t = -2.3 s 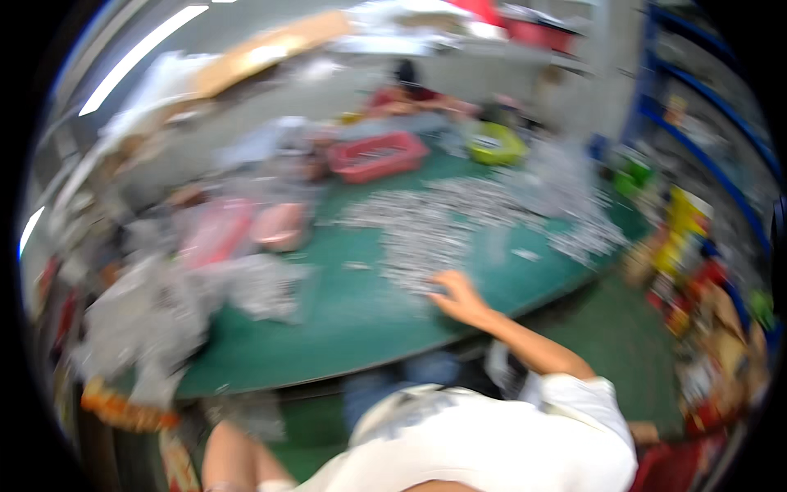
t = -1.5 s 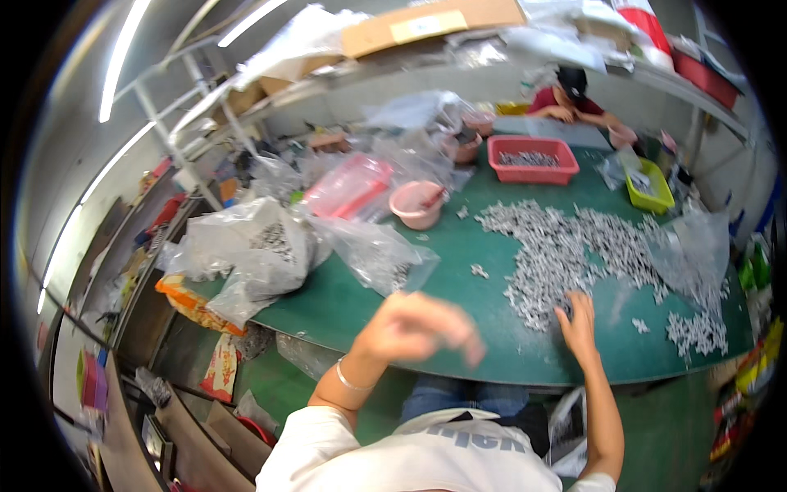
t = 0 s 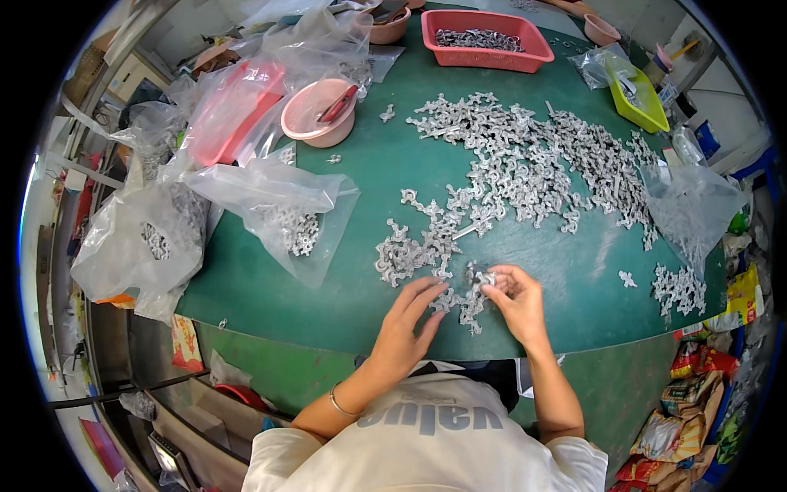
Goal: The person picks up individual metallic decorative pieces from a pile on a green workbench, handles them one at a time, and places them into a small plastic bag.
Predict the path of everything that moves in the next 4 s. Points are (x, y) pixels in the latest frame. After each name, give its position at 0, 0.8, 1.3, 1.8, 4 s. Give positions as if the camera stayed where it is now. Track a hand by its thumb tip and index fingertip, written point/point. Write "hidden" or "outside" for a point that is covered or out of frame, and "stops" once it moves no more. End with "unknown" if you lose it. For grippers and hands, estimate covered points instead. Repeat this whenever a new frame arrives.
silver metal ornament piece: (483, 280) (509, 330) (513, 336) (515, 343) (532, 396)
left hand: (440, 316)/(446, 288) (486, 353)/(502, 307) (487, 363)/(505, 312) (486, 372)/(507, 316) (501, 419)/(529, 361)
right hand: (482, 290)/(487, 274) (511, 336)/(517, 304) (526, 331)/(518, 309) (528, 338)/(521, 315) (557, 358)/(533, 358)

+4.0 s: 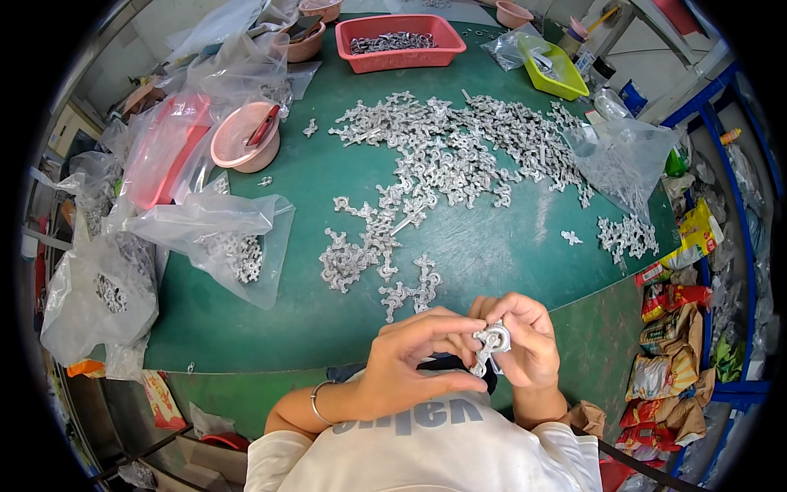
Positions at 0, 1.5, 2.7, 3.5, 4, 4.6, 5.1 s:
silver metal ornament piece: (491, 343) (439, 313) (283, 314) stops
silver metal ornament piece: hidden hidden (442, 314) (444, 321) (447, 321) (415, 309) (414, 308)
silver metal ornament piece: (425, 290) (425, 290) (425, 290) (425, 290) (425, 290) (425, 290) (440, 267)
left hand: (477, 388)/(486, 325) (429, 341)/(433, 297) (426, 327)/(427, 302) (419, 311)/(427, 320) (422, 310)/(433, 318) (398, 294)/(411, 291) (406, 311)/(412, 284)
right hand: (514, 317)/(490, 323) (474, 290)/(459, 280) (460, 307)/(457, 298) (475, 323)/(465, 330) (476, 328)/(467, 335) (444, 323)/(452, 301) (447, 276)/(449, 265)

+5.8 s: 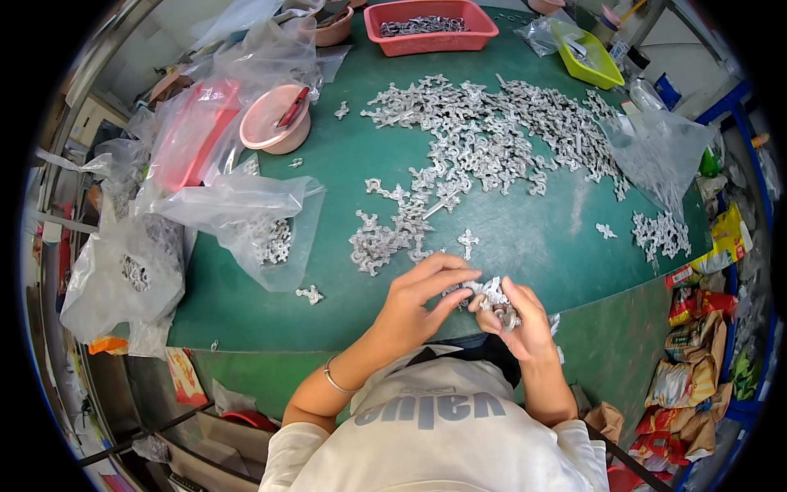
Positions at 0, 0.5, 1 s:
silver metal ornament piece: (492, 295) (497, 306) (492, 317)
left hand: (462, 293)/(476, 271) (466, 318)/(467, 304) (460, 318)/(462, 319)
right hand: (510, 274)/(474, 298) (510, 306)/(509, 297) (510, 305)/(506, 312)

